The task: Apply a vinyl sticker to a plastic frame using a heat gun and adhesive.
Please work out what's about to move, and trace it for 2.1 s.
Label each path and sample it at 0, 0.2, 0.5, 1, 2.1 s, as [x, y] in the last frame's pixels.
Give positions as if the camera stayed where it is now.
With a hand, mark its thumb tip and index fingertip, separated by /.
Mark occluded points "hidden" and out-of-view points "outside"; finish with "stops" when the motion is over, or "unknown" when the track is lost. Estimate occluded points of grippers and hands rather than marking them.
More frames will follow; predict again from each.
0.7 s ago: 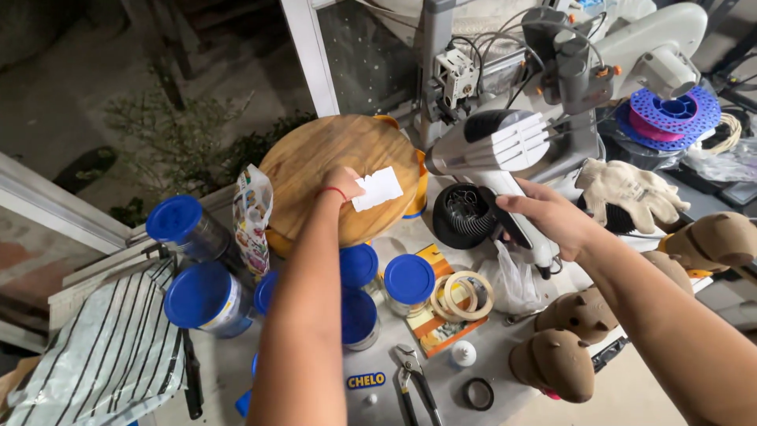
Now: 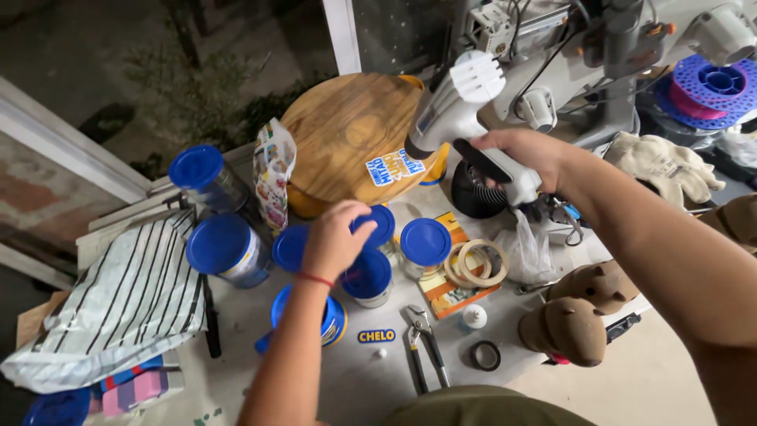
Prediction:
white heat gun: [459, 116] [443, 109] [424, 119] [428, 120] [433, 132]
left hand: [375, 222]/[372, 211] [392, 268]/[391, 258] [383, 294]/[383, 282] [390, 302]/[390, 290] [388, 296]/[389, 286]
right hand: [472, 144]/[470, 159] [457, 134]/[455, 153] [436, 141]/[431, 154] [441, 139]/[438, 150] [452, 160]/[446, 172]

